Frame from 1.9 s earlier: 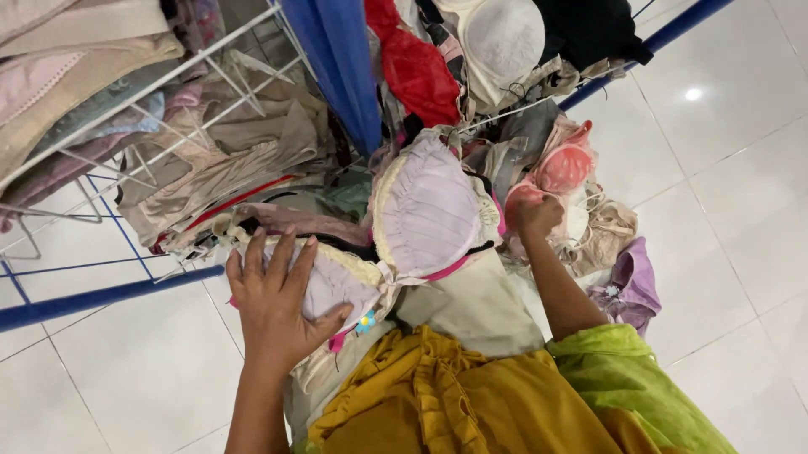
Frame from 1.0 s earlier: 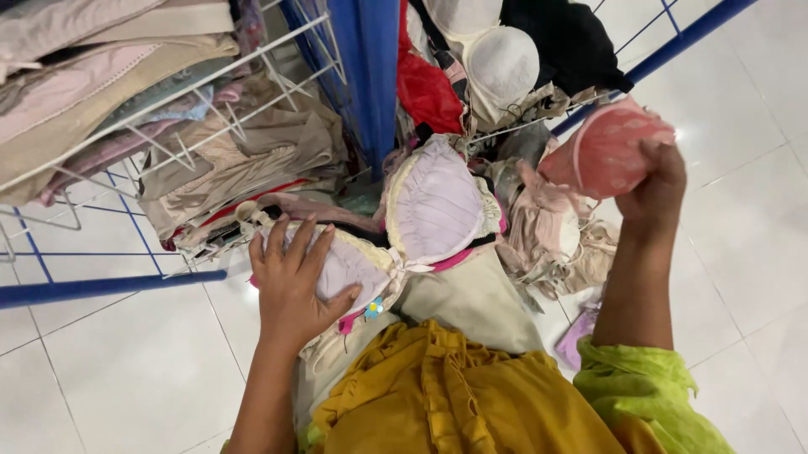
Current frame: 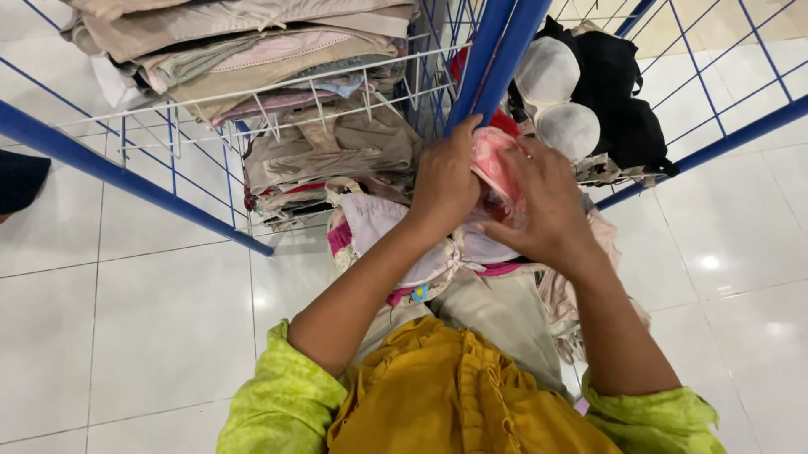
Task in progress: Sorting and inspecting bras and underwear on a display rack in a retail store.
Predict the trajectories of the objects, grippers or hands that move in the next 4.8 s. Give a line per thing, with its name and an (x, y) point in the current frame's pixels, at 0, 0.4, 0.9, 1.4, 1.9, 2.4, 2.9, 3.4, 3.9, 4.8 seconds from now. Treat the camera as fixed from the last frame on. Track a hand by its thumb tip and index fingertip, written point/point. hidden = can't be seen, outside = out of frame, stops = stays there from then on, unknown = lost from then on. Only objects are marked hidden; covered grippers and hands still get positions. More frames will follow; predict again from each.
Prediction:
coral patterned bra: (497, 166) (523, 117) (522, 111) (512, 115) (449, 229) (453, 240) (452, 240) (449, 237) (460, 246) (451, 249)
pale pink wide-band bra: (562, 290) (562, 290) (562, 290) (562, 290) (562, 290) (562, 290) (562, 290) (562, 290) (562, 290) (595, 241)
left hand: (466, 165)/(473, 119) (460, 134)/(465, 98) (410, 127)/(415, 103) (419, 151)/(421, 135) (358, 267)/(366, 252) (384, 272)/(404, 249) (372, 274)/(384, 244) (364, 273)/(386, 246) (413, 279)/(425, 235) (425, 259)/(413, 227)
right hand: (483, 222)/(505, 148) (586, 143)/(578, 124) (617, 115)/(617, 86) (606, 103)/(612, 88) (579, 232)/(566, 207) (564, 241)/(562, 215) (548, 250)/(544, 216) (532, 237)/(529, 209) (495, 259)/(504, 212) (535, 266)/(556, 271)

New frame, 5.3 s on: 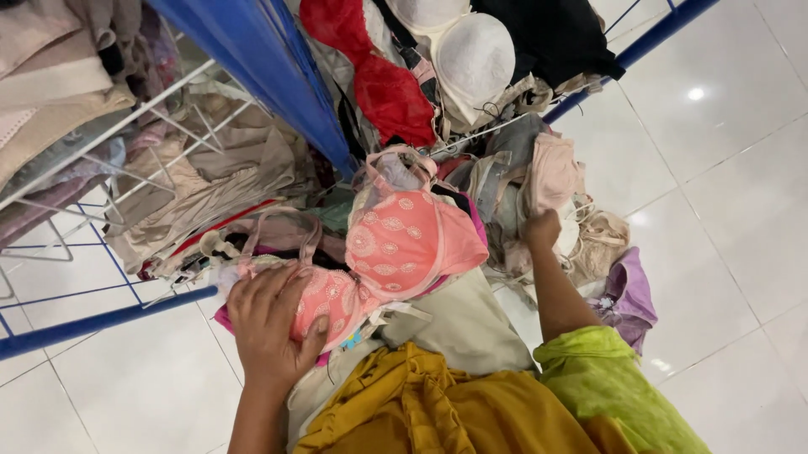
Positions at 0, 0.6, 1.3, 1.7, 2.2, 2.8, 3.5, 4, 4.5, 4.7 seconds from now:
pale pink wide-band bra: (552, 177) (613, 206) outside (200, 411) (308, 351) (341, 322) (333, 322) (350, 284) (364, 265) (364, 265)
white bandeau bra top: (567, 235) (567, 235) (567, 235) (567, 235) (567, 235) (567, 235) (567, 235) (567, 235) (567, 235) (552, 213)
left hand: (327, 310)/(304, 274) (323, 324)/(299, 281) (273, 323)/(248, 303) (142, 330)/(120, 294) (232, 384)/(232, 353) (248, 394)/(260, 364) (312, 360)/(285, 310) (310, 338)/(274, 287) (304, 334)/(270, 283) (306, 330)/(273, 282)
right hand: (539, 214)/(543, 212) (612, 154)/(622, 106) (385, 296)/(363, 298) (459, 176)/(428, 155) (500, 261)/(444, 227) (521, 255)/(466, 235) (378, 283)/(365, 230) (417, 225)/(407, 175) (509, 254)/(532, 228) (526, 237)/(537, 226)

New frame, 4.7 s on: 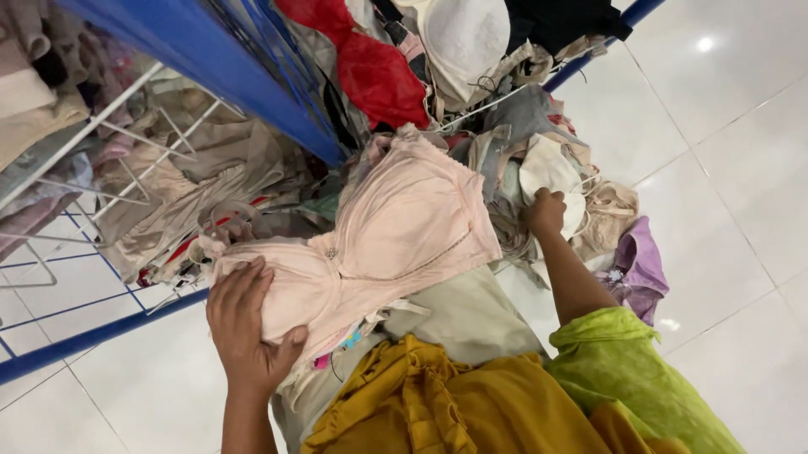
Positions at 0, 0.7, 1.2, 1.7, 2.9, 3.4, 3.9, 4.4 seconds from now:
white bandeau bra top: (553, 180) (645, 319) outside outside outside outside (271, 418) (268, 398)
left hand: (307, 318)/(269, 272) (310, 321)/(270, 272) (275, 350)/(208, 314) (229, 364)/(133, 273) (34, 283)/(6, 258) (247, 392)/(251, 382) (189, 310)/(193, 304) (146, 338)/(159, 314)
right hand: (528, 207)/(538, 195) (677, 100)/(700, 102) (311, 298)/(304, 277) (355, 317)/(307, 270) (498, 59)/(469, 62) (492, 274)/(474, 254) (436, 148)/(451, 123) (429, 167)/(437, 138)

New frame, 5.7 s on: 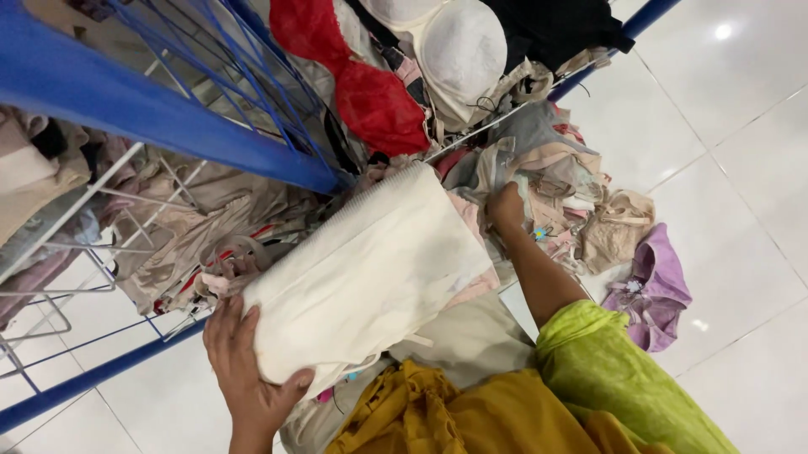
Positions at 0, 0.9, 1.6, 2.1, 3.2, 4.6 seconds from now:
cream underwire bra: (495, 170) (539, 196) (662, 124) (242, 180) (344, 283) (340, 255)
left hand: (313, 363)/(255, 306) (317, 357)/(257, 303) (301, 365)/(264, 320) (200, 428)/(333, 289) (86, 397)/(84, 380) (174, 377)/(171, 362)
right hand: (494, 194)/(506, 191) (521, 227)/(521, 211) outside unknown

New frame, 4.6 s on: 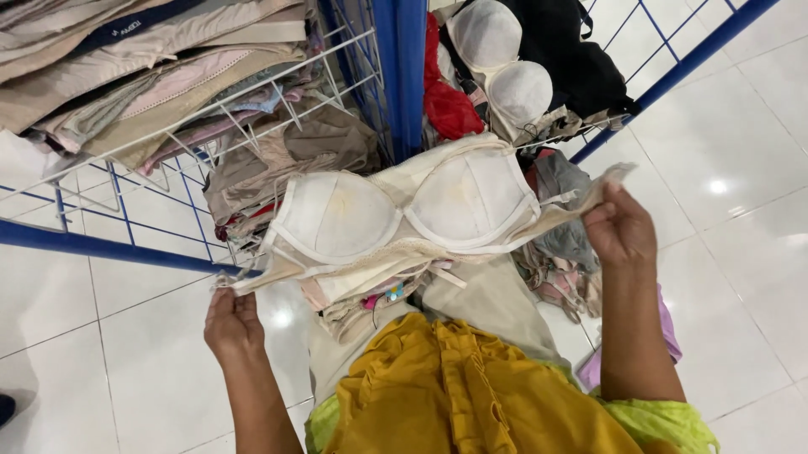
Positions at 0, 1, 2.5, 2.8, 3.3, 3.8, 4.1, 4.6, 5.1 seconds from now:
cream underwire bra: (404, 214) (387, 214) stops
left hand: (228, 293)/(227, 282) (404, 255)/(405, 237) (418, 250)/(406, 237) (419, 253)/(406, 229) (410, 268)/(408, 262) (417, 271)/(400, 276) stops
right hand: (610, 185)/(604, 177) (425, 267)/(418, 256) (444, 216)/(438, 210) (442, 233)/(438, 223) (444, 252)/(435, 240) (440, 263)/(426, 260) (445, 263)/(428, 261) (452, 261)/(433, 260) (458, 256)/(442, 261)

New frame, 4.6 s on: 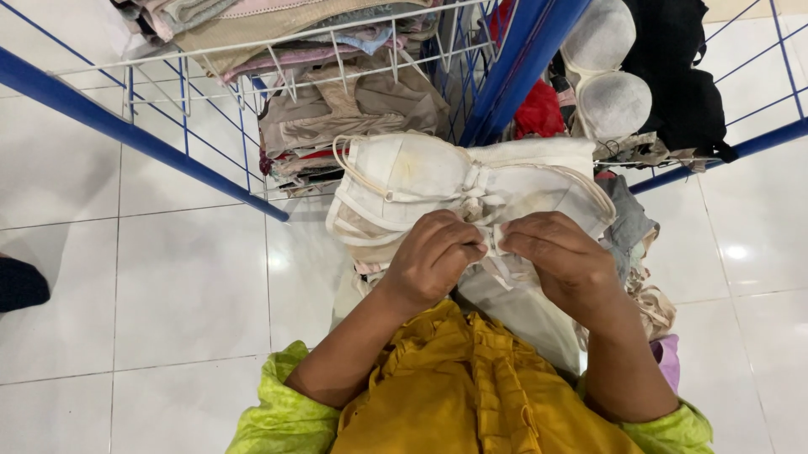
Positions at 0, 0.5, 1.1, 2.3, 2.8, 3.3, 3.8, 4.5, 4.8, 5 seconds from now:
cream underwire bra: (467, 189) (470, 189) (470, 189) (477, 171) (519, 152) (392, 59) (315, 70) (490, 180) stops
left hand: (487, 252)/(474, 249) (486, 254)/(475, 248) (489, 256)/(474, 255) (327, 191)/(337, 183) (363, 224)/(373, 187) (406, 104)/(401, 100) (318, 108)/(329, 81) (359, 229)/(358, 221) (375, 261)/(342, 225) (373, 255)/(379, 236)
right hand: (523, 247)/(509, 240) (530, 244)/(517, 244) (530, 244)/(516, 248) (639, 203)/(632, 197) (686, 105)/(692, 86) (426, 164)/(462, 73) (502, 115)/(507, 98) (634, 223)/(630, 205) (610, 236)/(606, 218) (632, 234)/(609, 205)

